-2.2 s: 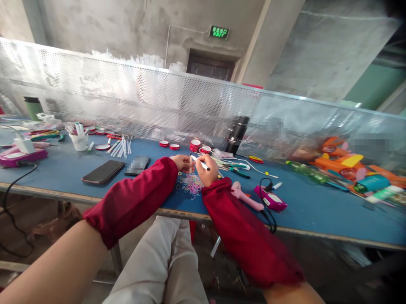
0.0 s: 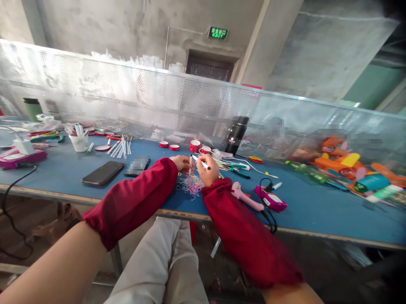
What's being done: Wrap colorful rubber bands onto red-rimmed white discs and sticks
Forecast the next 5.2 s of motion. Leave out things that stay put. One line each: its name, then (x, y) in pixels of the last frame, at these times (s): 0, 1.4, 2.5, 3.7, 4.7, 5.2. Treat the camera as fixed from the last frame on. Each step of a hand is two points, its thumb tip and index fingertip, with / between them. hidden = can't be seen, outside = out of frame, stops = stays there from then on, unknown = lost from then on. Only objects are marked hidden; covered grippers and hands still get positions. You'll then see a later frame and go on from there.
small wooden stick: (191, 163) hidden (191, 164) (190, 164) (186, 154) (183, 151)
white marker pen: (202, 163) (203, 163) (203, 163) (207, 161) (213, 145) (202, 158)
right hand: (199, 160)/(198, 162) (199, 159)/(199, 162) (199, 160)/(199, 162) (202, 157)/(200, 156) (205, 151)/(204, 151) (198, 167)/(200, 168)

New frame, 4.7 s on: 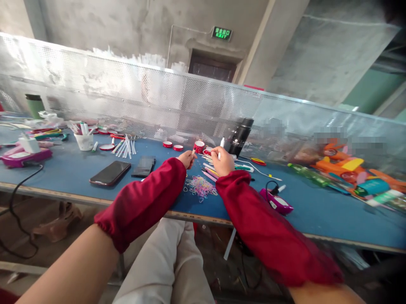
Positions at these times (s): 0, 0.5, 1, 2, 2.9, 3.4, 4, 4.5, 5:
small wooden stick: (193, 155) (189, 152) (189, 152) (184, 148) hidden hidden (188, 147) (212, 172) (206, 165)
white marker pen: (221, 147) (208, 159) (210, 157) (204, 158) (200, 161) (206, 158) (238, 145) hidden hidden
right hand: (213, 154)/(211, 153) (203, 169)/(205, 170) (202, 165)/(203, 166) (205, 164)/(206, 151) (202, 164)/(199, 160) (209, 159)/(206, 156) (251, 143)/(241, 143) (260, 149)/(250, 150) (289, 127)/(279, 131)

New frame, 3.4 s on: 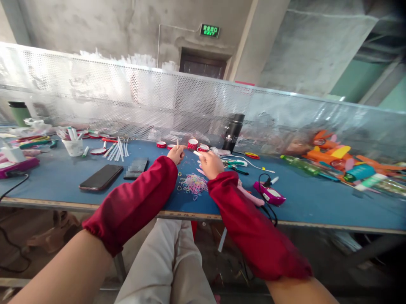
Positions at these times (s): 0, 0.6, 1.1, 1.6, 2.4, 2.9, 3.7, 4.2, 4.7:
small wooden stick: hidden (180, 145) (204, 167) (197, 161) (181, 147) (176, 141) (181, 146) (191, 145) (191, 152)
white marker pen: (199, 155) (228, 140) hidden hidden (275, 181) hidden hidden hidden hidden
right hand: (202, 155)/(199, 152) (240, 136)/(231, 137) (250, 142)/(240, 144) (276, 118)/(267, 124) (251, 187)/(253, 192) unknown

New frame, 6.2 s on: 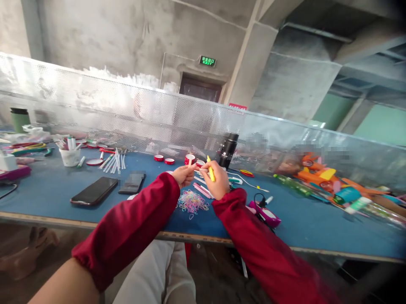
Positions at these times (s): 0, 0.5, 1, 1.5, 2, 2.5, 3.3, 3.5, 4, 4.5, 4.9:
small wooden stick: (190, 162) (191, 166) (197, 159) (178, 155) (184, 169) (186, 174) (187, 182) stops
yellow marker pen: (211, 171) (214, 179) (228, 167) (220, 163) (229, 182) (211, 178) (198, 186) stops
left hand: (197, 165)/(197, 171) (193, 169)/(196, 170) (199, 163)/(202, 165) (183, 153)/(185, 155) (188, 168)/(189, 170) unknown
right hand: (203, 171)/(204, 170) (210, 182)/(209, 179) (222, 160)/(213, 158) (217, 154)/(210, 145) (222, 177)/(220, 176) (208, 172)/(204, 169) (194, 180)/(194, 183) stops

